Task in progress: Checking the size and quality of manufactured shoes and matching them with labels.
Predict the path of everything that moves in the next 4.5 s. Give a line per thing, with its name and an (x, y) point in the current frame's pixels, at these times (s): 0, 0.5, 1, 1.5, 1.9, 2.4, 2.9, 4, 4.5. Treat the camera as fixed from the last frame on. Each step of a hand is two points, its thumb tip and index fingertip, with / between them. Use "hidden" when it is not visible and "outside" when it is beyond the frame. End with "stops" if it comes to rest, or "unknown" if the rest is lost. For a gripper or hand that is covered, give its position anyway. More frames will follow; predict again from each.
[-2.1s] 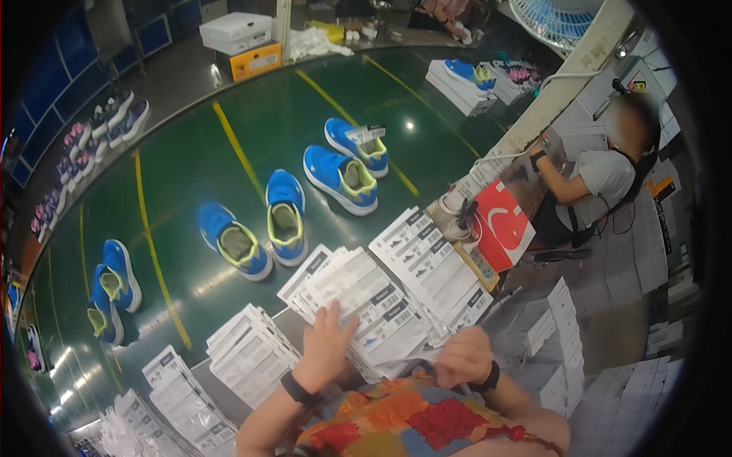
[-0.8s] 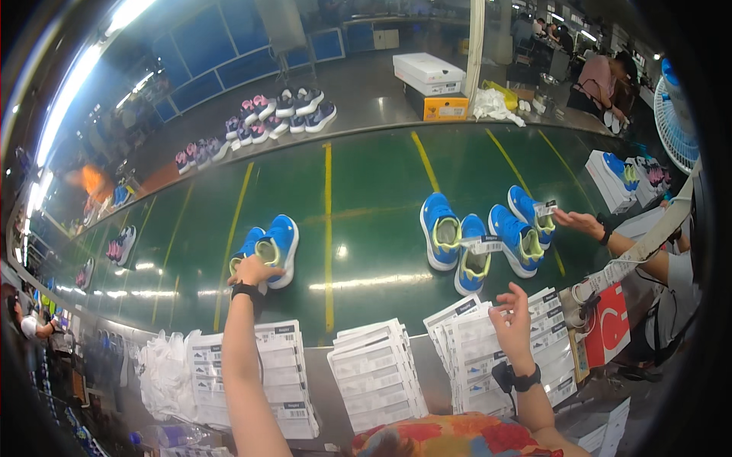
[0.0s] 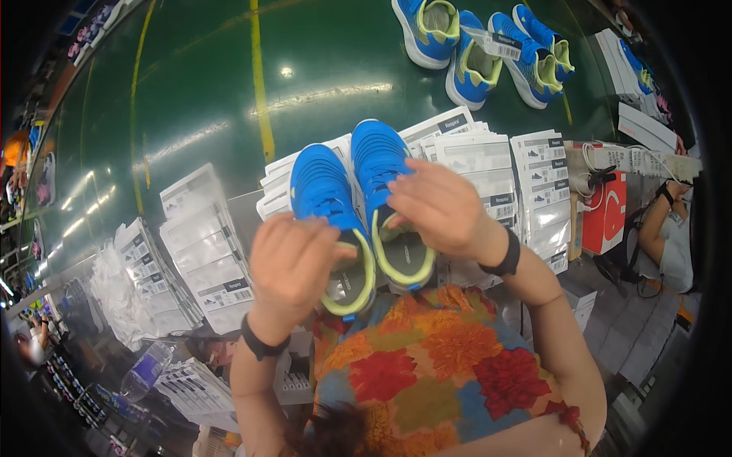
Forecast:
blue sneaker with lime lining: (332, 223) (339, 230) (233, 91) (318, 30) (358, 41) stops
blue sneaker with lime lining: (387, 200) (402, 224) (444, 92) (377, 29) (429, 39) stops
white barcode label: hidden hidden hidden hidden (500, 226) (499, 217) (470, 47) (495, 34) (495, 34)
left hand: (338, 245)/(330, 229) (324, 184)/(314, 181) (163, 213)/(107, 148) (317, 57)/(269, 38) (476, 220)/(485, 192) (472, 189)/(464, 185) (467, 213)/(465, 206) outside outside
right hand: (395, 217)/(397, 193) (367, 163)/(373, 169) (556, 150)/(490, 94) (421, 29)/(411, 28) (515, 218)/(517, 216) (505, 230)/(503, 232) (469, 51)/(489, 54) (327, 143)/(338, 135) (329, 202)/(353, 143)

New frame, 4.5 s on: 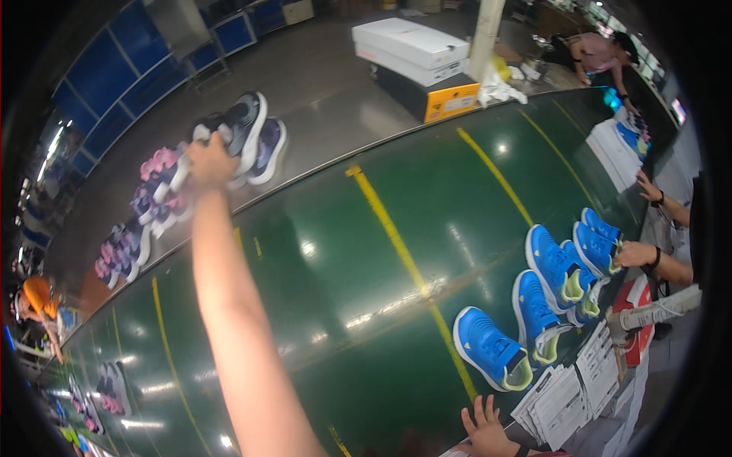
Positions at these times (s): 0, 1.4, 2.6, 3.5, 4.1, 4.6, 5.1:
black sneaker with white sole: (200, 143) (268, 379) (280, 365) stops
black sneaker with white sole: (242, 128) (321, 347) (329, 341) stops
purple and black sneaker: (227, 169) (227, 169) (227, 157) (363, 307) (427, 399) stops
purple and black sneaker: (268, 151) (268, 151) (259, 166) (421, 297) (462, 372) stops
left hand: (233, 161)/(217, 139) (297, 325)/(279, 323) (240, 199)/(225, 178) (423, 342)/(387, 330) outside outside outside

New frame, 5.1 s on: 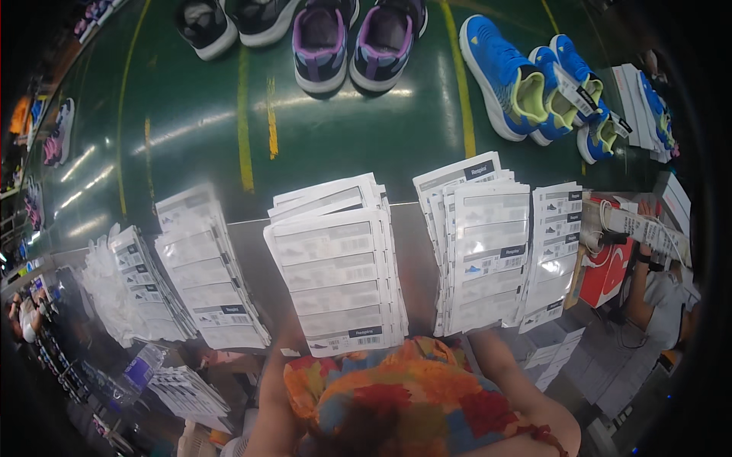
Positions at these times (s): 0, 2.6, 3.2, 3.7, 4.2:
purple and black sneaker: (323, 43) (327, 289) (318, 319) (292, 317) (286, 200)
purple and black sneaker: (387, 40) (376, 301) (371, 332) (437, 455) (511, 268)
left hand: (335, 302)/(346, 303) (339, 332)/(332, 325) (315, 268)/(307, 271) (299, 442)/(256, 425) (206, 279)/(306, 209)
right hand: (457, 357)/(456, 359) (393, 313)/(391, 305) (352, 232)/(354, 238) (491, 395)/(517, 372) (542, 256)/(458, 212)

